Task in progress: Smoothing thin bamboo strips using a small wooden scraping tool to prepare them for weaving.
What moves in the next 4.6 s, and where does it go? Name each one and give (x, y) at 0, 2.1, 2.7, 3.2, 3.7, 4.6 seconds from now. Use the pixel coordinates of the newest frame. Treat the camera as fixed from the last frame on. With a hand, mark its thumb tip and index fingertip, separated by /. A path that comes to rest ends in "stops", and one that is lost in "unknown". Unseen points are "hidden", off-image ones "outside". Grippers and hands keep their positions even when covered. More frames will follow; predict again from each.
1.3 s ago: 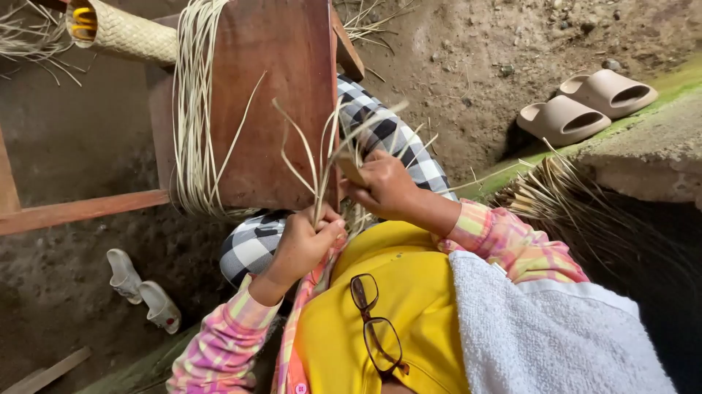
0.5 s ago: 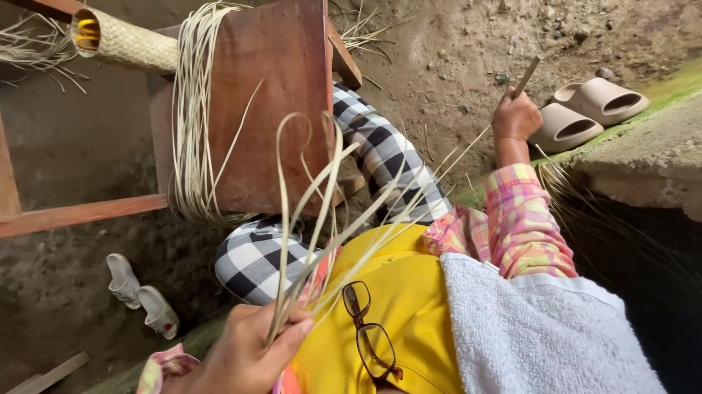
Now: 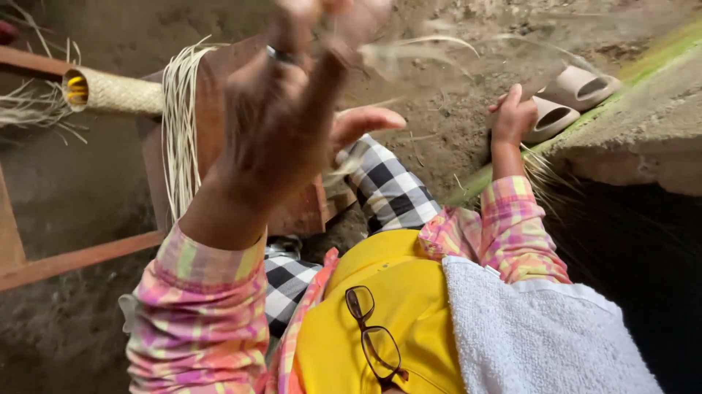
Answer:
flat wooden scraping tool: hidden (519, 45) (298, 126) (348, 68) (504, 38) (256, 223)
small bunch of thin bamboo strips: (422, 53) (283, 208) (359, 117) (293, 193) (256, 225) (278, 180)
left hand: (411, 109)/(367, 10) (70, 347)/(80, 312) (273, 192)/(265, 197) (217, 298)/(224, 286) (94, 347)/(104, 331) (170, 307)/(172, 302)
right hand: (518, 86)/(500, 103) (501, 54)/(504, 62) (280, 138)/(284, 149) (340, 76)/(348, 90) (485, 43)/(484, 59) (245, 242)/(224, 237)

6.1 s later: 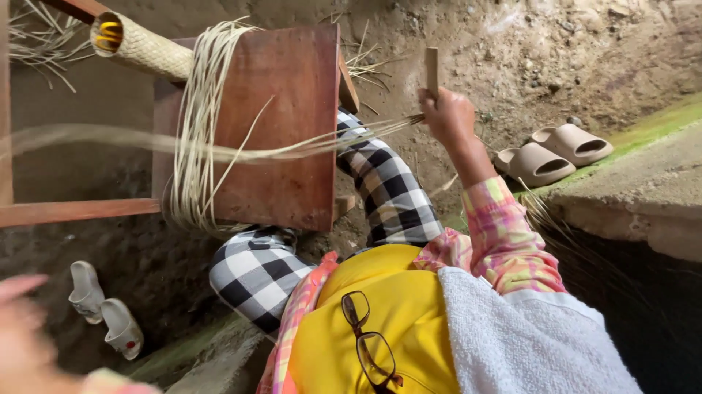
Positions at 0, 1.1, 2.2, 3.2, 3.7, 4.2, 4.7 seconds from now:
flat wooden scraping tool: (432, 79) (395, 108) (405, 130) (397, 111) (443, 120) (410, 155) (346, 144)
small bunch of thin bamboo strips: (258, 154) (299, 131) (312, 130) (329, 144) (308, 144) (300, 133) (314, 142)
right hand: (419, 94)/(426, 108) (376, 107)/(358, 117) (391, 135)/(370, 142) (386, 123)/(394, 130) (426, 121)/(415, 127) (396, 153)/(367, 160) (331, 159)/(337, 171)

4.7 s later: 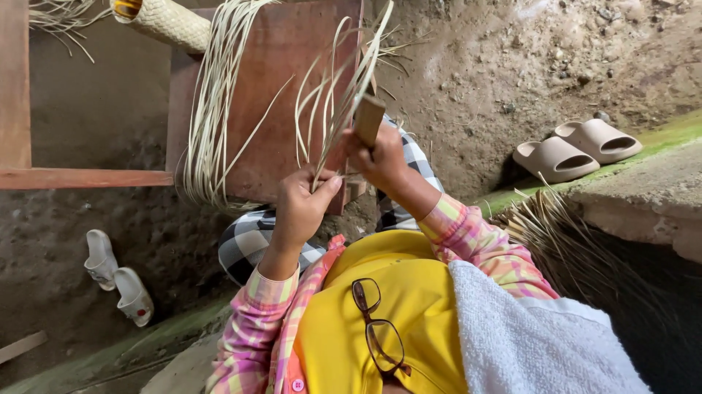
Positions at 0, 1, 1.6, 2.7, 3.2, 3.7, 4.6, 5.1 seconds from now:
flat wooden scraping tool: (367, 124) (356, 163) (504, 103) (666, 121) hidden hidden (576, 151) (516, 134)
small bunch of thin bamboo strips: (332, 120) (334, 125) (310, 138) (440, 103) (476, 89) (509, 90) hidden hidden
left hand: (339, 181)/(337, 182) (337, 171)/(335, 170) (307, 167)/(306, 166) (232, 114)/(249, 99) (326, 138)/(322, 132) (356, 155)/(360, 148) (68, 252)/(89, 248) (71, 188)/(85, 212)
right hand: (351, 138)/(356, 151) (343, 145)/(342, 165) (491, 108)/(491, 114) (686, 99)/(692, 101) unknown

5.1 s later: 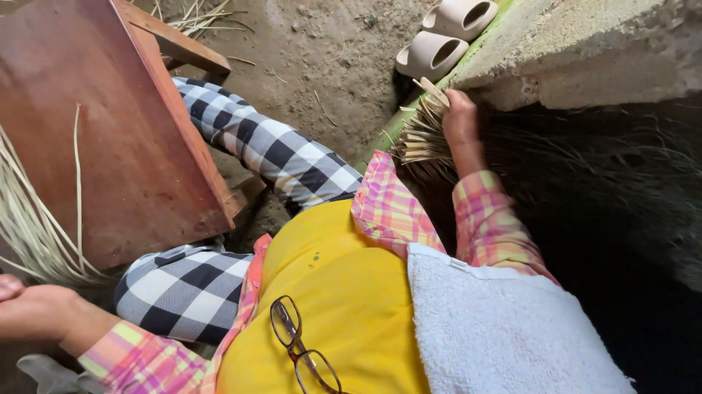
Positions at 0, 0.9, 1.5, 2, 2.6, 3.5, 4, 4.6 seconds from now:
flat wooden scraping tool: (437, 93) (462, 113) (449, 118) (391, 150) (360, 146) (315, 139) (322, 134) (322, 137)
small bunch of thin bamboo strips: hidden hidden (459, 151) (402, 118) (220, 69) (255, 97) (303, 88) (288, 101)
left hand: outside/(2, 303) (354, 184)/(359, 185) (365, 167)/(373, 159) (341, 160)/(343, 163) (240, 186)/(241, 178) (289, 158)/(289, 155) (291, 166)/(289, 168) (306, 179)/(306, 174)
right hand: (443, 107)/(442, 92) (467, 128)/(456, 121) (433, 138)/(429, 131) (375, 165)/(371, 170) outside (303, 166)/(303, 170) (297, 157)/(303, 162) (302, 160)/(308, 161)

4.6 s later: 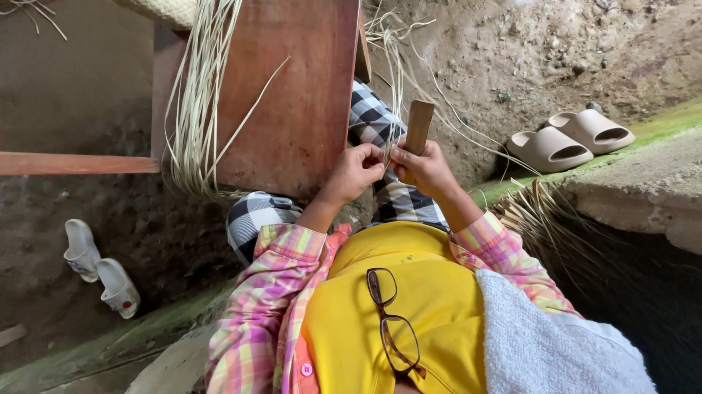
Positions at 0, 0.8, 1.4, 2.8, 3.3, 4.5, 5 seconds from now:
flat wooden scraping tool: (417, 131) (417, 133) (413, 137) (406, 132) hidden (474, 119) (374, 144)
small bunch of thin bamboo strips: (395, 88) (395, 88) (390, 86) (412, 80) (510, 86) (432, 93) (465, 112)
left hand: (384, 168)/(385, 163) (387, 170)/(388, 159) (388, 164)/(384, 162) (376, 174)/(373, 181) (357, 177)/(355, 180) (381, 153)/(385, 153) (372, 170)/(368, 170)
right hand: (390, 148)/(395, 151) (391, 148)/(394, 151) (389, 154)/(391, 158) (382, 147)/(388, 153) (619, 23)/(624, 9) (457, 117)/(438, 122) (377, 154)/(390, 153)

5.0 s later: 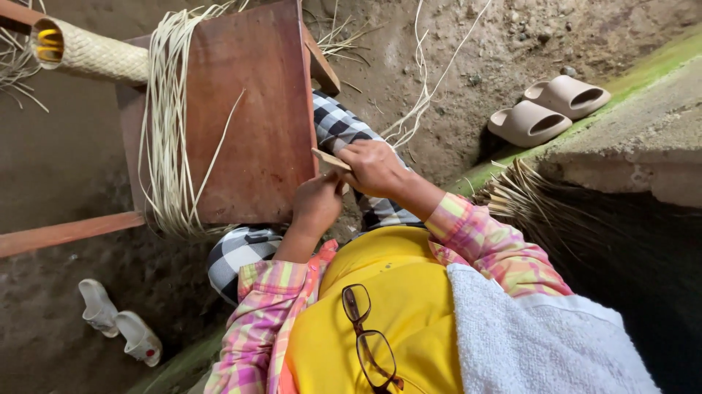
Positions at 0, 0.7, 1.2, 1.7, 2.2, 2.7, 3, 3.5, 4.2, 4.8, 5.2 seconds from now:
flat wooden scraping tool: (332, 161) (416, 61) (449, 79) (393, 109) (386, 149) (387, 151) (389, 151) (379, 160) (377, 158) (385, 125) (342, 153)
small bunch of thin bamboo strips: (415, 112) (396, 151) (392, 120) (375, 135) (365, 113) (364, 117) (368, 114) (369, 115) (370, 115) (384, 94) (416, 109)
left hand: (340, 183)/(337, 184) (332, 233)/(325, 243) (337, 171)/(338, 184) (345, 187)/(355, 176) (347, 175)/(348, 170) (349, 186)/(351, 181) (350, 187)/(354, 179) (349, 183)/(355, 184) (347, 182)/(353, 185) (352, 171)/(357, 182) (348, 198)/(353, 191)
right hand: (337, 169)/(350, 166) (412, 58)/(411, 67) (432, 85)/(423, 97) (378, 121)/(366, 126) (358, 166)/(362, 169) (362, 166)/(370, 168) (364, 163)/(370, 166) (351, 177)/(357, 177) (353, 176)/(358, 178) (374, 140)/(369, 147) (347, 171)/(356, 169)

